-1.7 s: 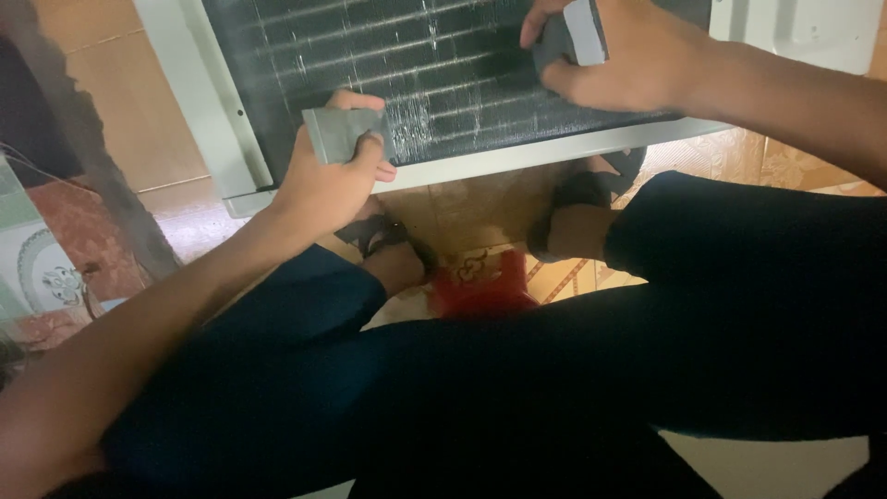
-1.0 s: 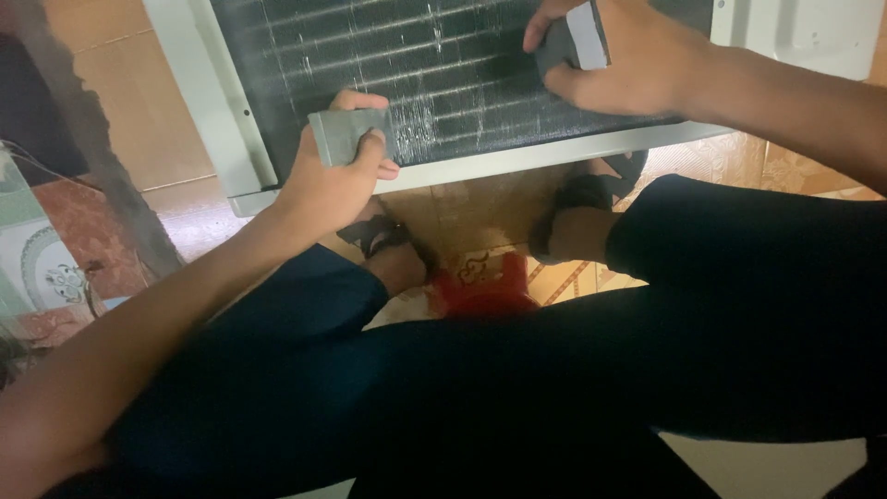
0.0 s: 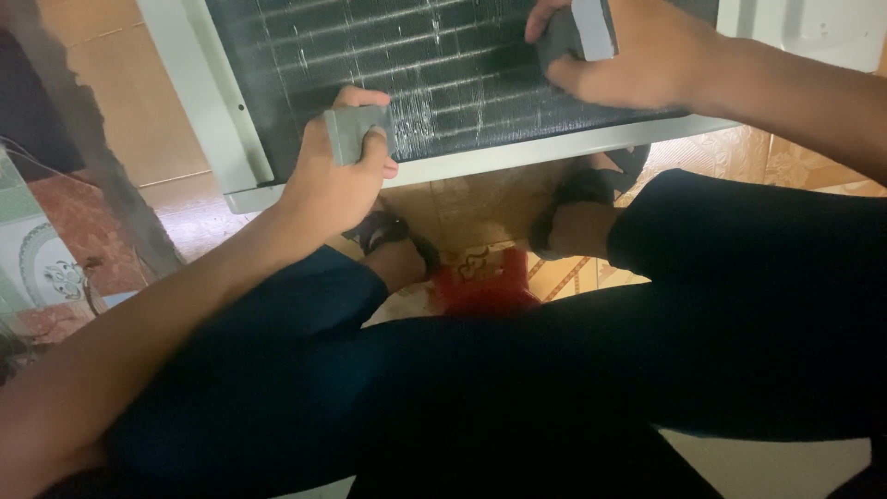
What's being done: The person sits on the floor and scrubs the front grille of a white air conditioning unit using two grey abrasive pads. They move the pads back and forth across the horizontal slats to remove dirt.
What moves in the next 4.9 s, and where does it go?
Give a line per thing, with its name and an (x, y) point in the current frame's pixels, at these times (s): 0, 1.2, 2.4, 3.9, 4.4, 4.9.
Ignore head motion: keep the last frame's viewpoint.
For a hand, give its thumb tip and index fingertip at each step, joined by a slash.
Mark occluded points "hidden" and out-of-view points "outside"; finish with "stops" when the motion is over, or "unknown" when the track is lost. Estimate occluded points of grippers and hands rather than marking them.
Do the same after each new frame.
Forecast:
grey-green flat scraping pad: (359, 133) (313, 67) (335, 69) stops
grey scraping pad with white end: (577, 33) (495, 196) (470, 195) (444, 199) (463, 188) (482, 171)
left hand: (374, 135)/(388, 104) (344, 56)/(354, 15) (357, 68)/(365, 21) stops
right hand: (569, 68)/(538, 37) (469, 180)/(480, 167) (455, 180)/(438, 148) (441, 175)/(428, 172) (453, 169)/(447, 162) (459, 155)/(470, 145)

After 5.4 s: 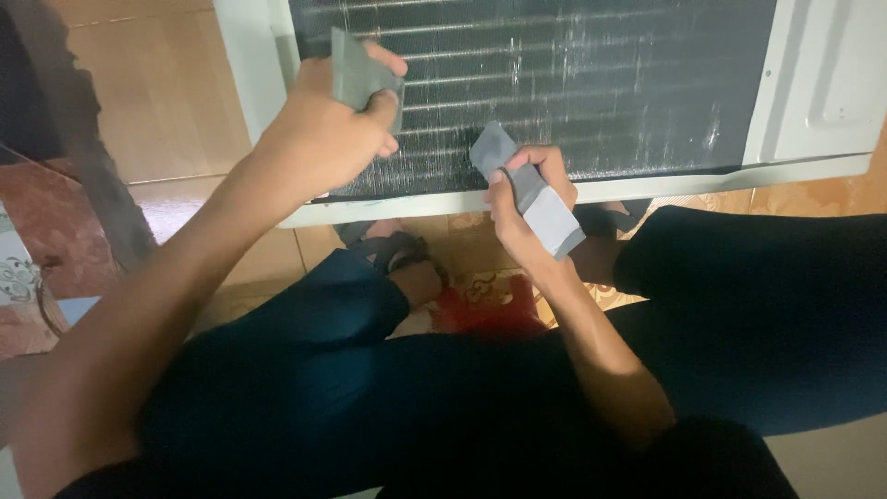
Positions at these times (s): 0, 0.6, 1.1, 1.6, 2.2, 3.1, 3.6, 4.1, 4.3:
grey-green flat scraping pad: (364, 79) (316, 49) (330, 54) (337, 20) (431, 74) (431, 79) (427, 75) stops
grey scraping pad with white end: (525, 189) (519, 189) (532, 168) (621, 41) (614, 55) (571, 56) (553, 39) (564, 51) (553, 65)
left hand: (381, 99)/(404, 72) (331, 42)/(345, 22) outside/(362, 6) outside (464, 71)/(455, 55) (455, 73)/(457, 61) stops
right hand: (502, 180)/(515, 167) (487, 184)/(504, 162) (534, 146)/(519, 149) outside/(638, 6) (708, 1)/(643, 57) outside/(579, 36) (534, 6)/outside outside/(579, 28) outside/(568, 58)

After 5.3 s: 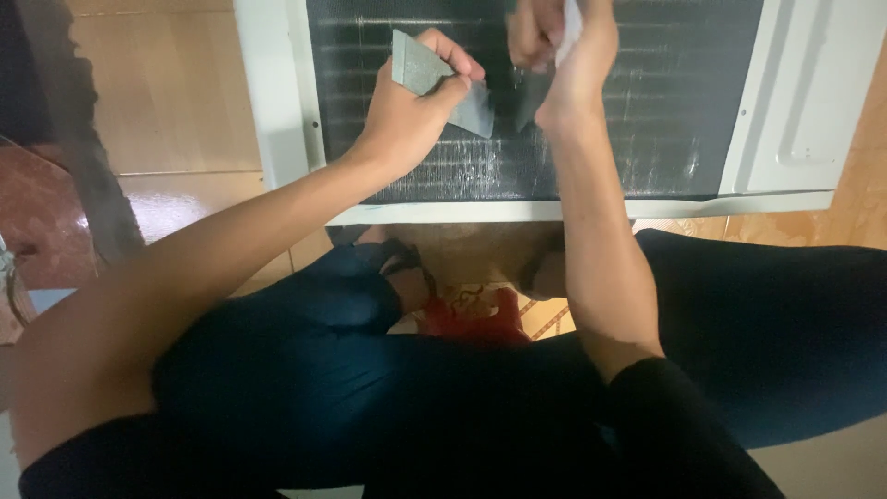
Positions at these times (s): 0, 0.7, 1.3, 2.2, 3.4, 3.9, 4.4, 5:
grey scraping pad with white end: (550, 62) (605, 95) (571, 76) (559, 56) (583, 70) (577, 89) (587, 77) (590, 74)
right hand: outside/(558, 42) (692, 23)/(643, 85) outside/(585, 54) outside/(567, 39) (651, 24)/(605, 74) (621, 58)/(597, 76) (652, 46)/(596, 87) (655, 42)/(599, 84)

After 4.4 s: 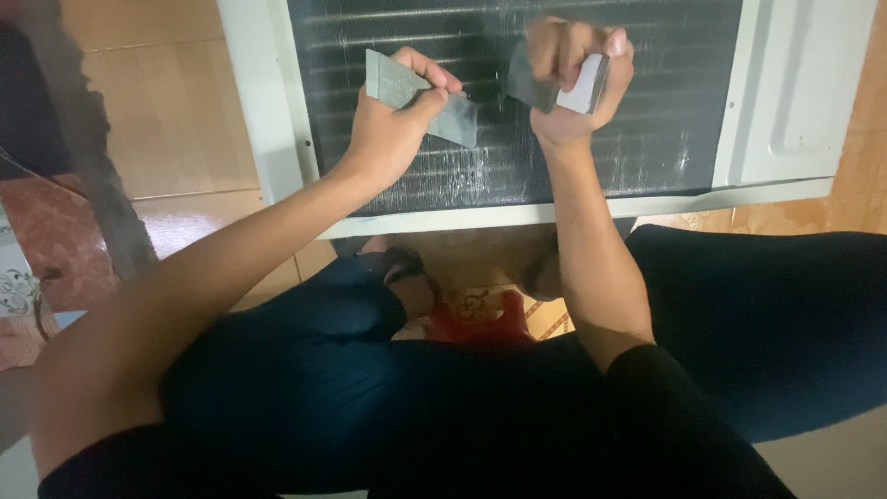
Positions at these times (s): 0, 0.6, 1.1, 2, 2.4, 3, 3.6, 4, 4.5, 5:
grey scraping pad with white end: (556, 80) (559, 77) (551, 78) (541, 87) (550, 105) (539, 125) (529, 85) (527, 36) (549, 44) (584, 29)
right hand: (614, 47)/(567, 89) (617, 43)/(570, 86) (611, 44)/(566, 86) (585, 60)/(564, 73) (589, 82)/(561, 123) (545, 107)/(543, 145) (547, 37)/(542, 79) outside/(533, 25) (578, 2)/(574, 37) (617, 2)/(615, 17)

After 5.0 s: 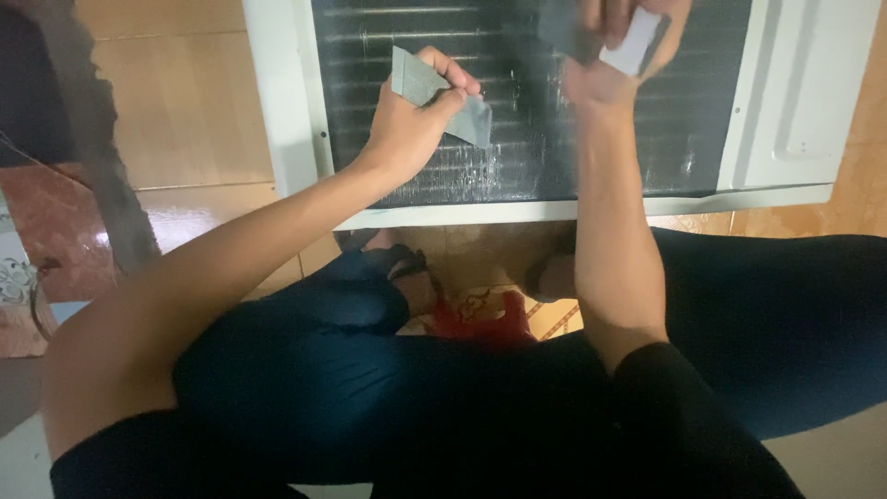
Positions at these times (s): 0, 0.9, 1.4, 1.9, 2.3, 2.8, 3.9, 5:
grey-green flat scraping pad: (439, 97) (438, 90) (381, 43) (380, 38) (435, 33) (444, 32) (447, 22) (446, 21)
grey scraping pad with white end: (600, 33) (539, 42) (571, 39) (604, 35) (630, 32) (580, 12) (532, 3) (544, 9)
left hand: (457, 96)/(462, 86) (459, 88)/(461, 76) (400, 34)/(396, 21) (398, 35)/(397, 9) (454, 18)/(461, 10) (465, 20)/(471, 13) (468, 10)/(475, 6) (469, 8)/(475, 7)
right hand: (633, 7)/(631, 22) outside/(537, 8) unknown

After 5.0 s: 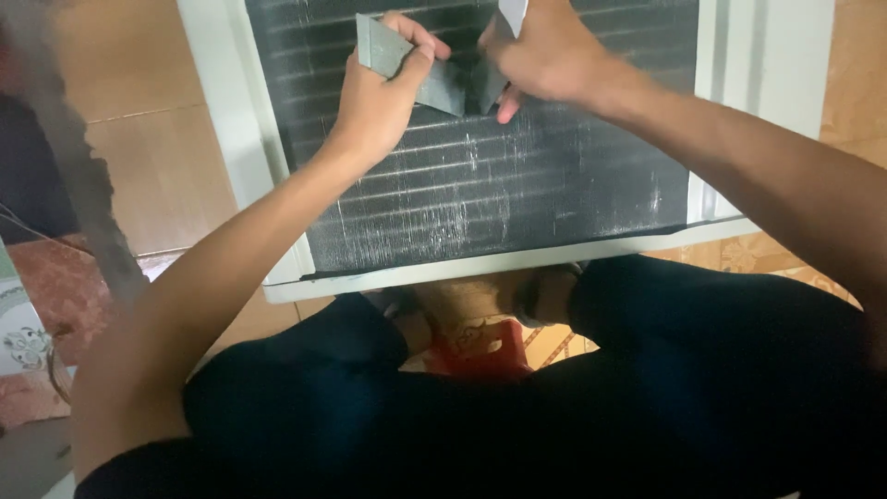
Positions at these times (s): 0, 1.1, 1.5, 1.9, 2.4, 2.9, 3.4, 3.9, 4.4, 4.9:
grey-green flat scraping pad: (407, 65) (409, 60) (408, 60) (407, 60) (408, 61) (406, 60) (404, 59) (391, 53) stops
grey scraping pad with white end: (498, 44) (485, 46) (509, 52) (528, 54) (509, 44) (504, 45) (485, 36) (501, 17) (514, 34) (500, 35)
left hand: (427, 52)/(432, 51) (426, 45)/(436, 48) (423, 45)/(432, 44) (423, 44)/(428, 42) (423, 44)/(430, 41) (424, 42)/(429, 42) (422, 42)/(427, 39) (404, 35)/(409, 32) stops
right hand: (502, 34)/(495, 44) (482, 26)/(484, 65) (510, 48)/(487, 42) (515, 60)/(490, 42) (511, 43)/(487, 36) (503, 42)/(483, 38) (487, 31)/(469, 34) (530, 14)/(510, 39) (510, 58)/(495, 27) (486, 53)/(484, 37)

